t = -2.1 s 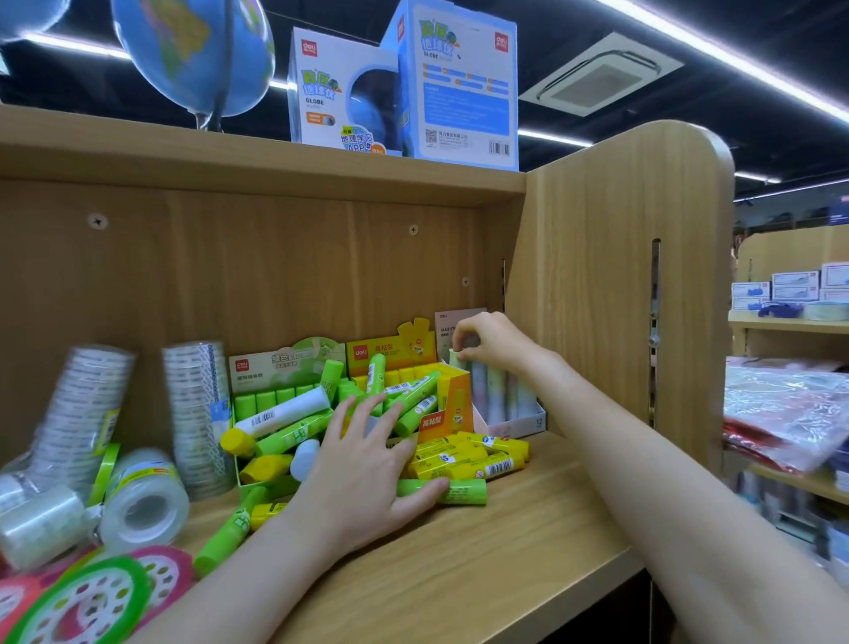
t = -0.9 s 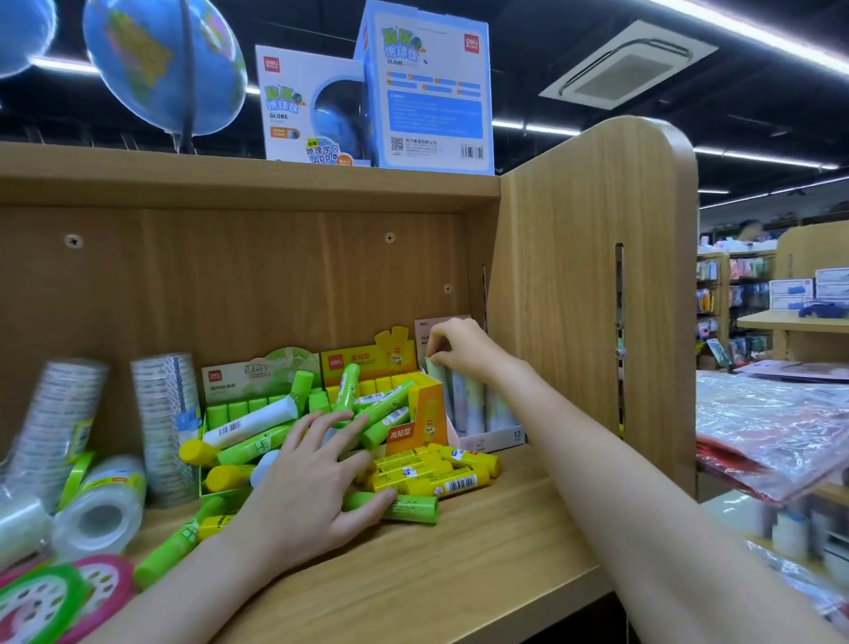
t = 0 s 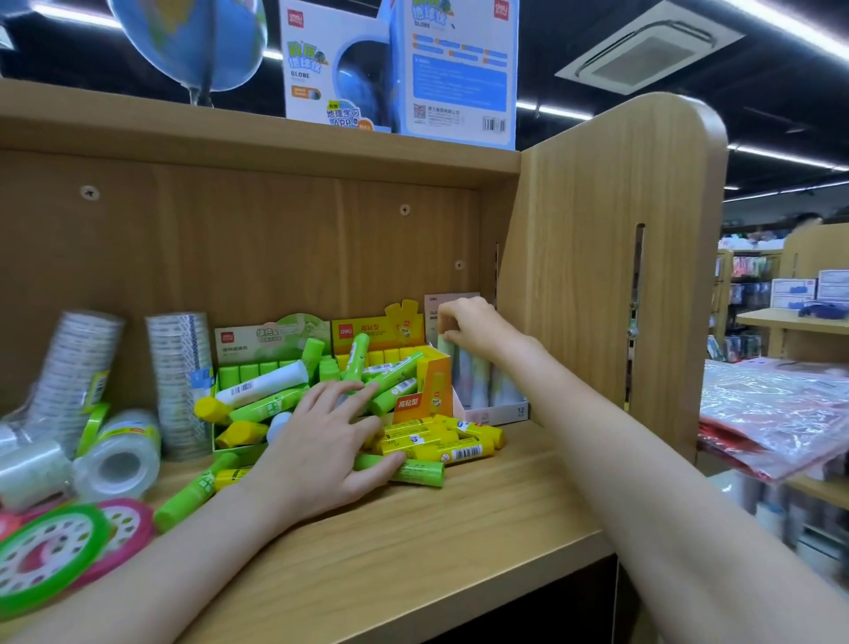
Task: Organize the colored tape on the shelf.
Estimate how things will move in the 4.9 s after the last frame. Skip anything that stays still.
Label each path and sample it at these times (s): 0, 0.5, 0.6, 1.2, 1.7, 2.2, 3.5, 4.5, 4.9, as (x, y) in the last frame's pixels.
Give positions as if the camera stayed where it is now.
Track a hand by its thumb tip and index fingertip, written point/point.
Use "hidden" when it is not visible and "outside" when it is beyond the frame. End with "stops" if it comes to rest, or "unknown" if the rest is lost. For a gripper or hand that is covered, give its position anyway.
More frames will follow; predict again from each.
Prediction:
pale green glue stick: (446, 355) (485, 373) (484, 373) (490, 374) (492, 376) (491, 371) (481, 374) stops
right hand: (450, 332)/(442, 334) (485, 338)/(477, 341) (485, 340)/(478, 343) (497, 335)/(483, 339) (488, 333)/(495, 335) (513, 322)/(484, 324) (486, 351)/(473, 345) (485, 351)/(479, 343) (487, 354)/(485, 341)

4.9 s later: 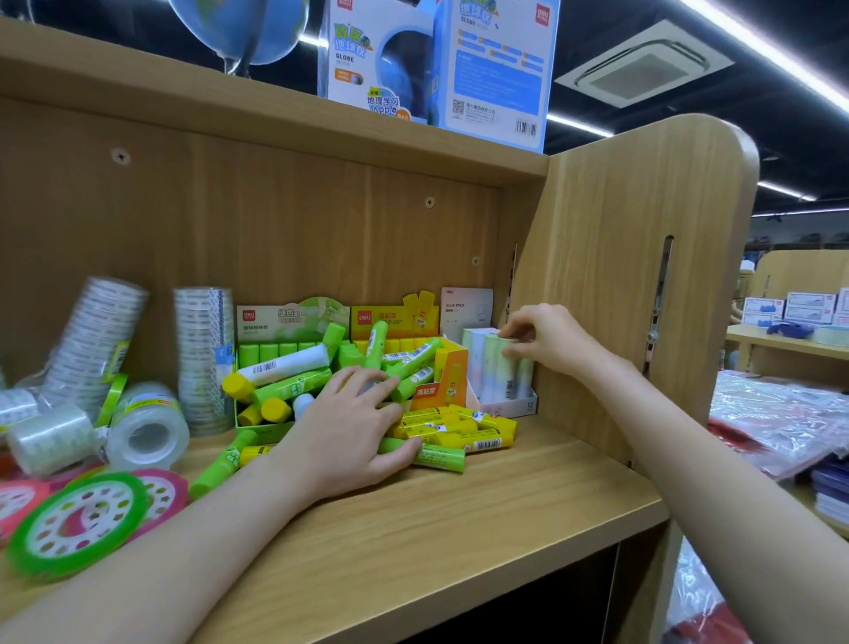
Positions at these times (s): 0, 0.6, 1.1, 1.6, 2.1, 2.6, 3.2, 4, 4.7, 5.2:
pale blue glue stick: hidden hidden hidden (368, 391) (425, 337) (468, 323) (456, 337) stops
left hand: (418, 439)/(383, 432) (413, 437)/(382, 435) (397, 452)/(392, 391) (337, 448)/(300, 427) (424, 440)/(371, 399) (437, 430)/(411, 401) (424, 428)/(384, 434) (426, 424)/(392, 424) stops
right hand: (503, 348)/(501, 336) (499, 335)/(501, 322) (423, 465)/(420, 444) (374, 401)/(366, 362) (450, 315)/(452, 293) (469, 311)/(474, 310) (487, 322)/(453, 317) (462, 324)/(448, 318) stops

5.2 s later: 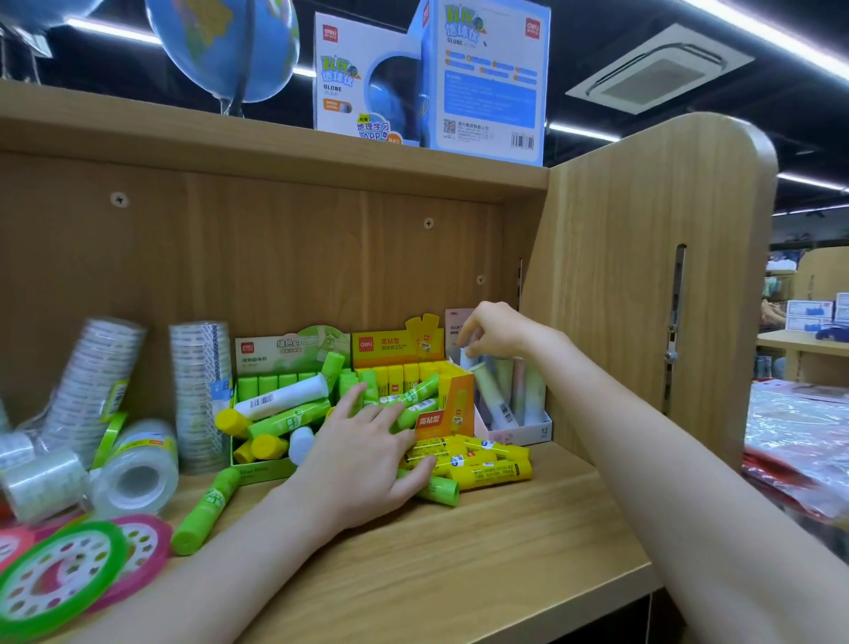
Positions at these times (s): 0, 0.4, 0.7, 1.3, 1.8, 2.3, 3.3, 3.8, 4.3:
pale green glue stick: (492, 396) (492, 396) (492, 396) (492, 396) (492, 396) (492, 396) (495, 397) (479, 371) (514, 376)
left hand: (426, 458)/(395, 455) (427, 457)/(394, 456) (427, 457)/(394, 457) (427, 456)/(395, 456) (425, 456)/(393, 457) (428, 456)/(397, 456) (425, 455)/(393, 460) (422, 457)/(391, 460) (450, 418)/(430, 426)
right hand: (466, 350)/(458, 343) (463, 354)/(454, 345) (461, 356)/(461, 349) (465, 361)/(460, 348) (459, 360)/(460, 349) (466, 361)/(470, 354) (483, 376)/(474, 363) (473, 347)/(468, 335) (512, 343)/(510, 337)

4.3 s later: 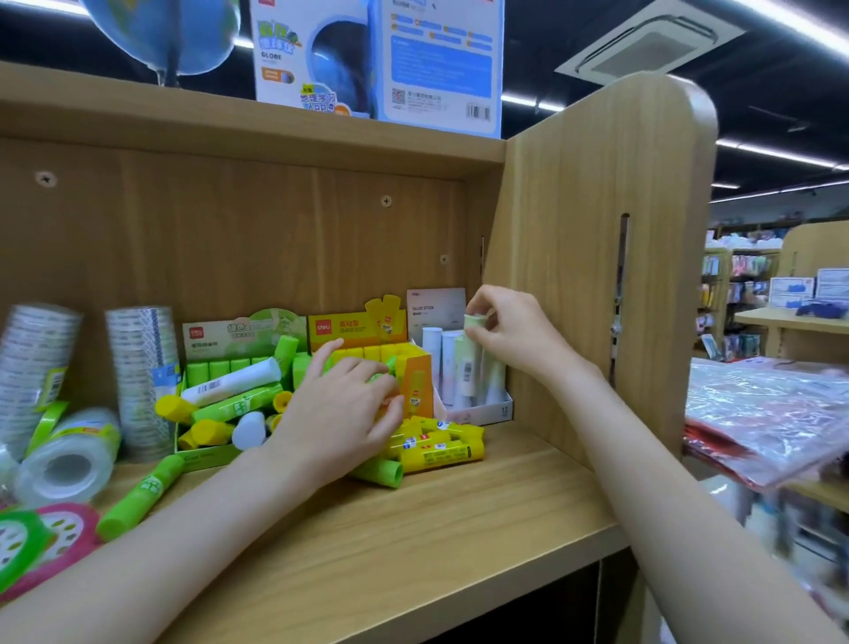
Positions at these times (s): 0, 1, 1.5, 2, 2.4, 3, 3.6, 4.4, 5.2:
pale green glue stick: (470, 356) (474, 377) (474, 377) (474, 377) (474, 377) (474, 377) (474, 377) (447, 379) (422, 306)
left hand: (399, 399)/(383, 408) (414, 395)/(425, 376) (413, 394)/(427, 374) (415, 393)/(428, 372) (413, 393)/(428, 373) (414, 391)/(429, 371) (413, 393)/(428, 375) (413, 398)/(421, 384) (396, 376)/(410, 360)
right hand: (469, 323)/(467, 317) (438, 326)/(421, 313) (432, 334)/(423, 327) (429, 331)/(433, 331) (439, 334)/(428, 330) (435, 340)/(420, 325) (440, 317)/(428, 302) (455, 369)/(442, 346) (423, 295)/(429, 277)

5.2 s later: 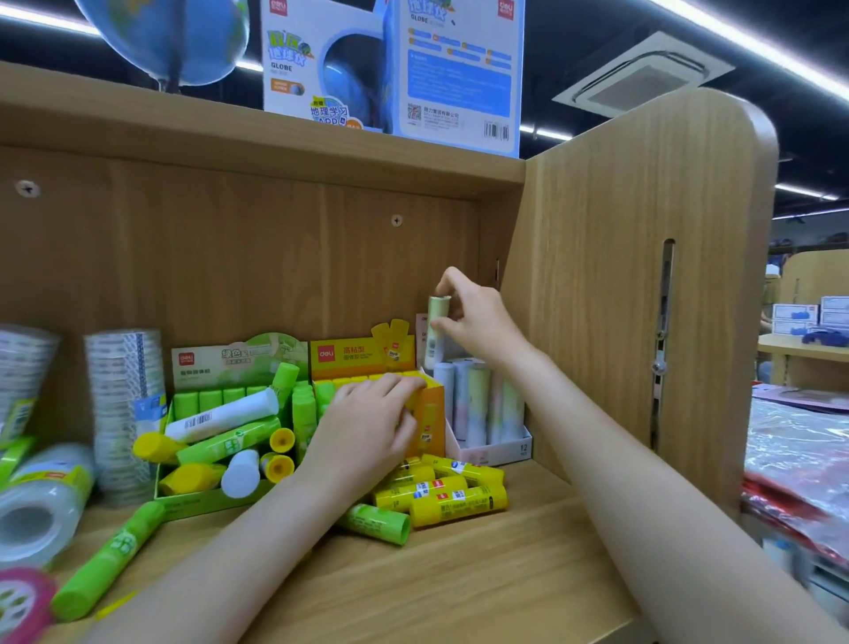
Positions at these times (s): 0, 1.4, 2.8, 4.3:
pale green glue stick: (435, 332) (435, 367) stops
right hand: (434, 320)/(442, 301) (493, 342)/(446, 342) (431, 357)/(426, 356) (438, 362)/(432, 357)

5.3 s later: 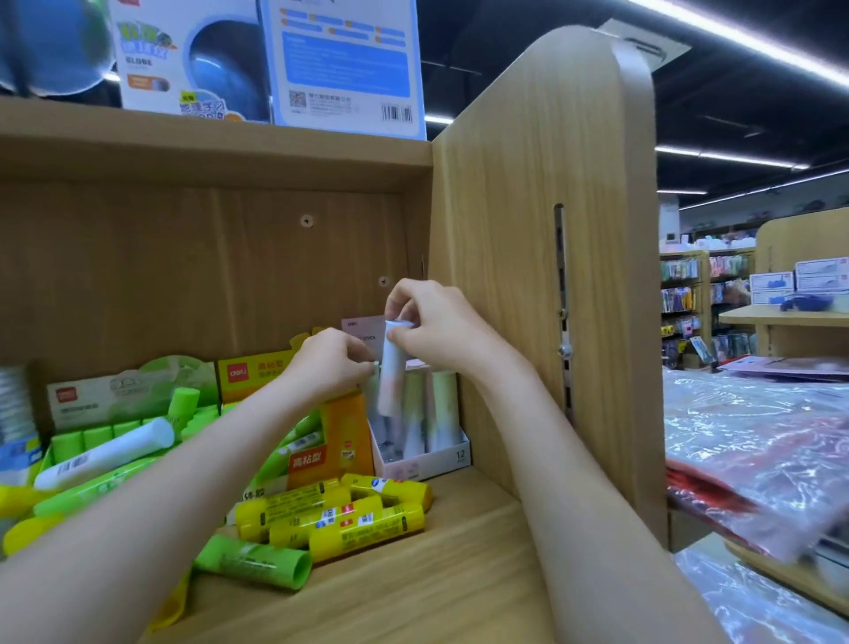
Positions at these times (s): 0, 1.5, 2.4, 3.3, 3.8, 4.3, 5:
pastel pink and blue glue stick: (393, 368) (403, 397) (406, 399) (414, 413) stops
left hand: (371, 357)/(376, 355) (374, 359)/(374, 351) (369, 357)/(368, 349) (369, 361)/(368, 355) (367, 383)/(375, 360) (359, 375)/(366, 366) (348, 371)/(365, 372)
right hand: (399, 322)/(387, 317) (390, 348)/(382, 341) (390, 348)/(381, 344) (397, 372)/(393, 366) (393, 366)/(366, 340) (380, 361)/(363, 347) (374, 371)/(362, 356)

